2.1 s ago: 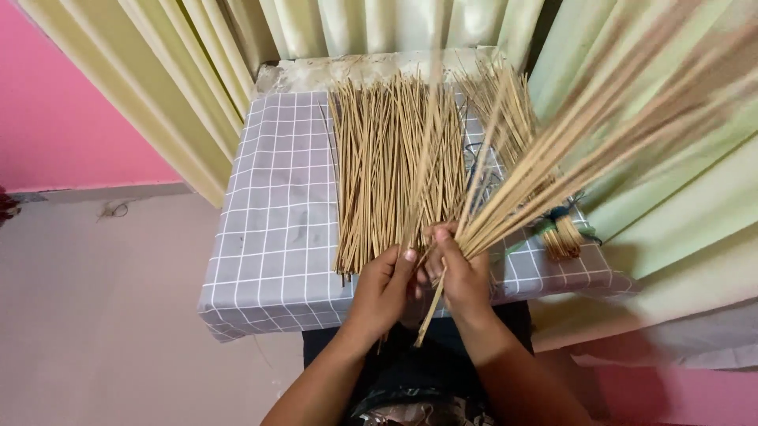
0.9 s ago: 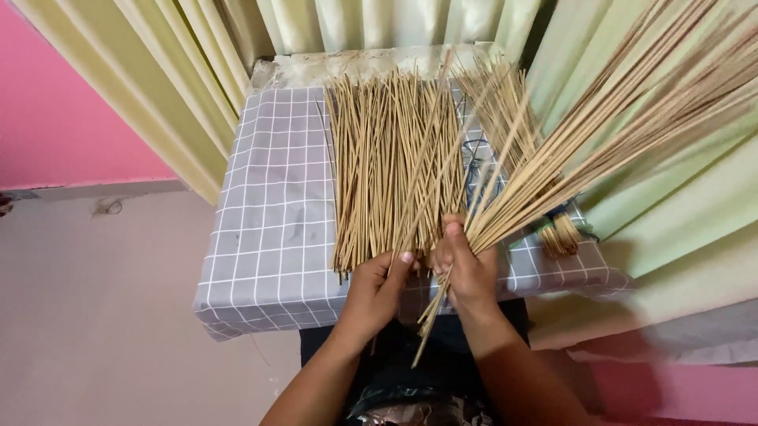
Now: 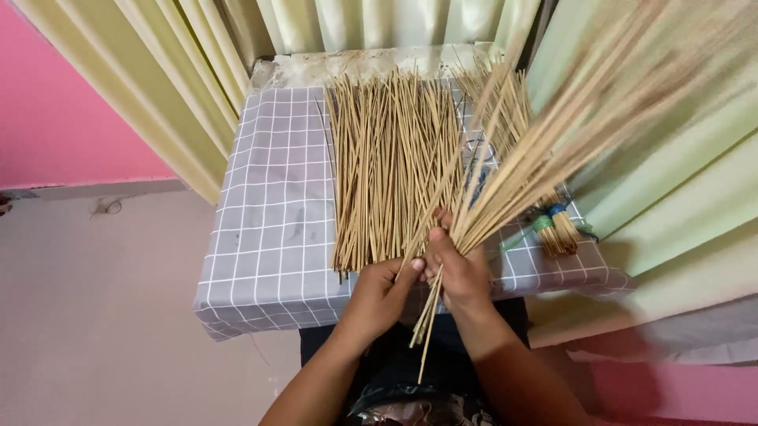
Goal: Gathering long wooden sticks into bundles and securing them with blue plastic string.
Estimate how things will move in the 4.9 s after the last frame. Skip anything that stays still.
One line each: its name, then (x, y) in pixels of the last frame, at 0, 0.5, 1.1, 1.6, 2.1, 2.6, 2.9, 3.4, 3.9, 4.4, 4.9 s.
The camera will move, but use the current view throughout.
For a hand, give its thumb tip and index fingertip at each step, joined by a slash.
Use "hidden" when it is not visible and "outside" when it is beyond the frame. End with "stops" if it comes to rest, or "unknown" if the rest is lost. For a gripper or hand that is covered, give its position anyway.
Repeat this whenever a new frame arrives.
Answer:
bundle of wooden sticks: (547, 144) (550, 148) (558, 161) (672, 208) (618, 144) (619, 139) (628, 149) (637, 163) (560, 157) (608, 201) (672, 197)
single wooden stick: hidden hidden hidden hidden hidden hidden (327, 173) (306, 151) (485, 179) hidden hidden
left hand: (418, 262)/(417, 296) (420, 266)/(408, 302) (452, 313)/(426, 313) (409, 288)/(400, 289) (334, 207)/(328, 216) (346, 205)/(338, 207) (333, 206)/(326, 207) (308, 190)/(308, 196) (433, 259)/(435, 256) (468, 304)/(452, 256) (450, 306)/(449, 272)
right hand: (440, 229)/(438, 221) (440, 230)/(440, 226) (440, 242)/(434, 238) (669, 180)/(664, 209) (514, 227)/(510, 258) (513, 221)/(511, 257) (514, 222)/(516, 250) (524, 224)/(518, 253) (452, 238)/(438, 234) (479, 244)/(477, 243) (581, 209)/(592, 231)

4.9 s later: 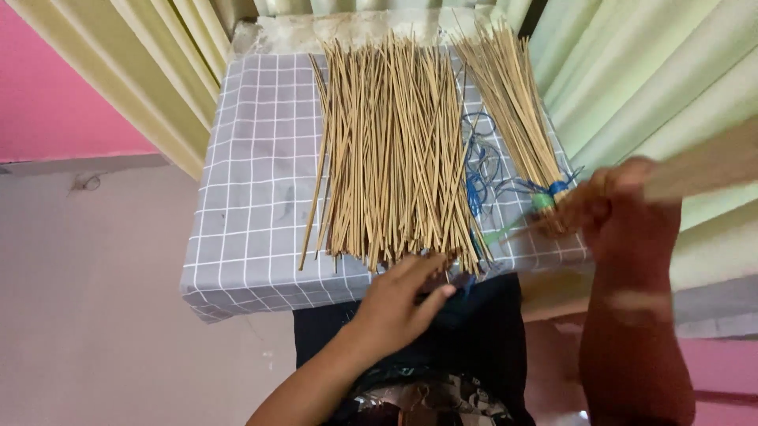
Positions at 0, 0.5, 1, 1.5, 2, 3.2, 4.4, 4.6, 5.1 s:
bundle of wooden sticks: (693, 172) (587, 95) (213, 137) (245, 178) (245, 252) (226, 205) (270, 166) (317, 191) (301, 192)
blue plastic string: (476, 195) (476, 195) (476, 195) (476, 195) (476, 195) hidden (381, 168) hidden (421, 243)
left hand: (448, 289)/(448, 253) (444, 280)/(440, 237) (373, 217)/(379, 240) (422, 313)/(442, 305) (352, 220)/(345, 229) (317, 168)/(307, 174) (402, 122)/(377, 161) (435, 178)/(415, 189) (431, 192)/(400, 190)
right hand: (590, 185)/(602, 209) (489, 212)/(497, 237) (388, 288)/(400, 288) (433, 237)/(429, 267) (480, 141)/(464, 130) unknown

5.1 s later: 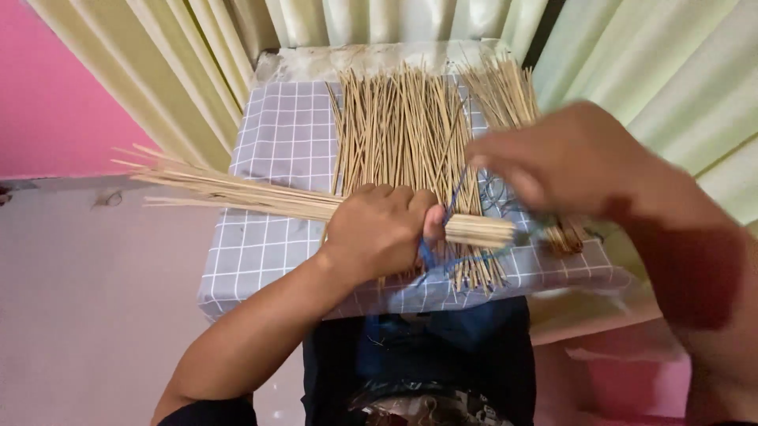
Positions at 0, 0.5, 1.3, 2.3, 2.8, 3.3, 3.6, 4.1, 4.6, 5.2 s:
bundle of wooden sticks: (322, 207) (276, 192) (312, 212) (307, 219) (293, 223) (285, 226) (293, 169) (394, 151) (415, 165) (397, 195)
blue plastic string: (441, 231) (407, 195) (436, 239) (438, 235) (424, 220) (428, 233) (440, 241) (463, 245) (469, 249) (432, 262)
left hand: (439, 212)/(412, 209) (390, 148)/(371, 171) (424, 218)/(408, 211) (425, 226)/(408, 220) (403, 208)/(395, 213) (405, 221)/(396, 227) (430, 212)/(421, 204) (495, 253)/(478, 246) (453, 263)/(455, 250) (421, 248)/(422, 241)
right hand: (474, 183)/(477, 199) (475, 319)/(455, 298) (487, 216)/(472, 214) (469, 211)/(463, 232) (436, 269)/(440, 279) (427, 268)/(421, 256) (445, 245)/(441, 224) (481, 264)/(456, 268) (470, 259)/(448, 252) (453, 261)/(440, 251)

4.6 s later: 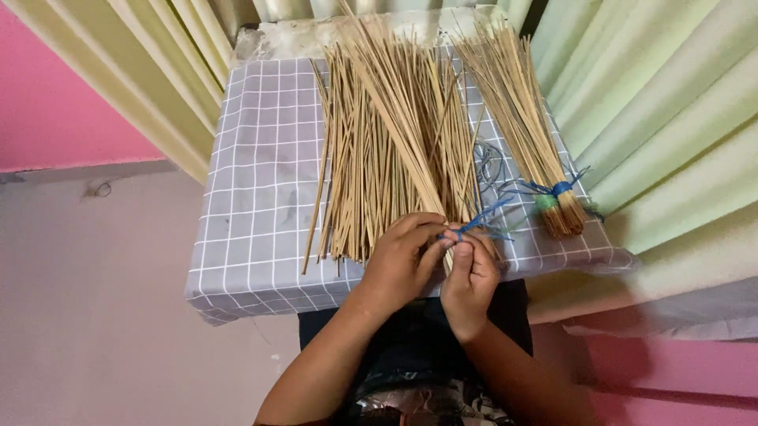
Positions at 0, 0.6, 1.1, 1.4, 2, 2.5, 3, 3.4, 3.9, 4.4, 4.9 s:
bundle of wooden sticks: (403, 142) (383, 176) (382, 174) (384, 177) (390, 189) (390, 192) (396, 188) (397, 188) (516, 115) (522, 122) (521, 119)
blue plastic string: (462, 231) (424, 246) (426, 231) (424, 233) (424, 259) (421, 258) (433, 251) (434, 250) (570, 237) (551, 178) (547, 178)
left hand: (447, 245)/(449, 231) (413, 231)/(414, 224) (420, 238)/(424, 229) (417, 246)/(422, 235) (403, 253)/(421, 230) (415, 253)/(428, 243) (409, 249)/(400, 249) (416, 262)/(419, 270) (332, 209)/(318, 205) (331, 202)/(324, 215) (357, 184)/(339, 210)
right hand: (465, 240)/(442, 234) (447, 243)/(434, 233) (426, 230)/(422, 233) (422, 232)/(417, 236) (425, 249)/(421, 246) (427, 259)/(420, 257) (471, 238)/(469, 237) (451, 254)/(436, 220) (563, 256)/(563, 188) (551, 192)/(548, 154) (532, 194)/(548, 155)

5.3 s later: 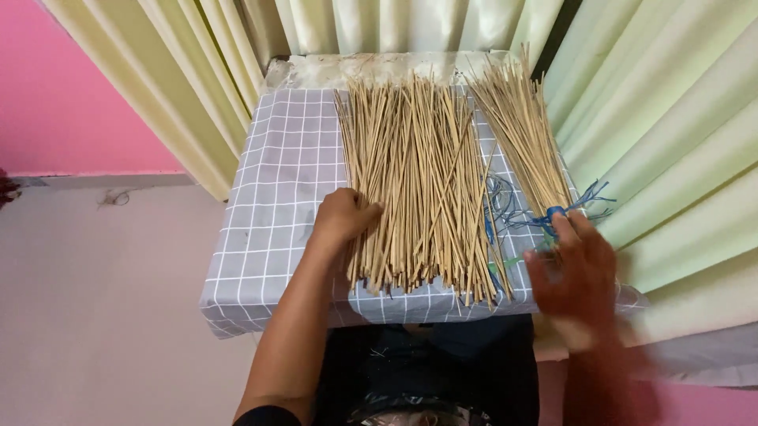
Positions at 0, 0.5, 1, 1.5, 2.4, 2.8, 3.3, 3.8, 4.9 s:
handful of wooden sticks: (365, 189) (363, 176) (340, 146) (294, 129) (421, 164) (449, 176) (414, 179) (435, 180) (457, 183)
left hand: (377, 209)/(361, 223) (362, 205)/(357, 210) (342, 174)/(343, 179) (325, 191)/(323, 185) (410, 255)/(417, 263) (427, 269)/(440, 269) (410, 259)/(419, 262) (418, 263)/(423, 262) (427, 275)/(422, 292)
right hand: (529, 255)/(557, 218) (523, 277)/(547, 242) (526, 282)/(553, 245) (522, 282)/(547, 248) (509, 230)/(490, 227) (437, 253)/(435, 254) (468, 237)/(461, 243) (459, 242)/(451, 237) (468, 243)/(462, 240)

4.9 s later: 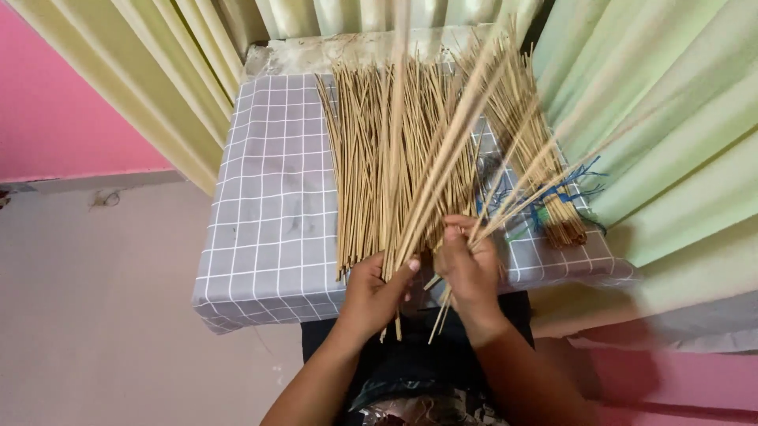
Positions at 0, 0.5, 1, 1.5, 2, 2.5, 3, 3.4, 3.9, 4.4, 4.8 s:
handful of wooden sticks: (441, 166) (440, 162) (449, 166) (461, 167) (468, 169) (476, 170) (482, 182) (491, 187) (499, 185) (494, 185) (495, 180)
left hand: (415, 262)/(411, 280) (415, 255)/(411, 278) (425, 262)/(411, 287) (421, 266)/(412, 291) (419, 263)/(408, 288) (425, 268)/(412, 295) (405, 257)/(402, 284) (415, 258)/(406, 292) (411, 259)/(403, 295) (410, 261)/(411, 298) (414, 266)/(418, 302)
right hand: (456, 226)/(450, 224) (432, 235)/(428, 232) (435, 233)/(428, 232) (435, 233)/(428, 227) (450, 228)/(441, 222) (436, 237)/(436, 228) (460, 222)/(444, 231) (455, 229)/(444, 226) (454, 228)/(440, 226) (447, 228)/(432, 233) (440, 232)/(439, 231)

